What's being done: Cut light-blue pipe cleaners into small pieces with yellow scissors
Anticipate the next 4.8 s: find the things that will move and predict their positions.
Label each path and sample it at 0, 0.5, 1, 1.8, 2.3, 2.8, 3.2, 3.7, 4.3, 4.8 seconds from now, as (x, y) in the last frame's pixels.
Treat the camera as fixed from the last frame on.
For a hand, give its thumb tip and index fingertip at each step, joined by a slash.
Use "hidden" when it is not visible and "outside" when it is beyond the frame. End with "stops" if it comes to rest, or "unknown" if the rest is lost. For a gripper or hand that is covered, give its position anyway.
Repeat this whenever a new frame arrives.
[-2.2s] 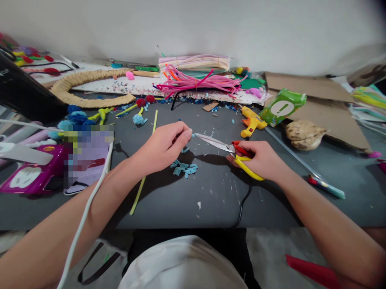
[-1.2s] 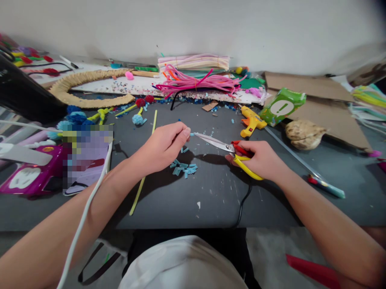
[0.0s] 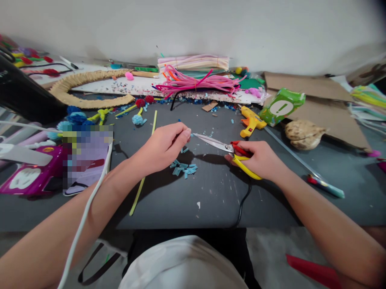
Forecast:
small light-blue pipe cleaner piece: (192, 134) (191, 134) (190, 134) (183, 130) (177, 134) hidden hidden hidden hidden hidden
small light-blue pipe cleaner piece: hidden hidden hidden (182, 150) (182, 150) (182, 150) (180, 139) (186, 136) (190, 134) (191, 134)
left hand: (190, 133)/(186, 144) (189, 132)/(184, 144) (187, 131)/(179, 145) (182, 128)/(176, 140) (176, 129)/(171, 136) (178, 151)/(184, 150) (179, 142)/(179, 144) (186, 137)/(185, 139) (184, 133)/(183, 138) (185, 133)/(186, 135)

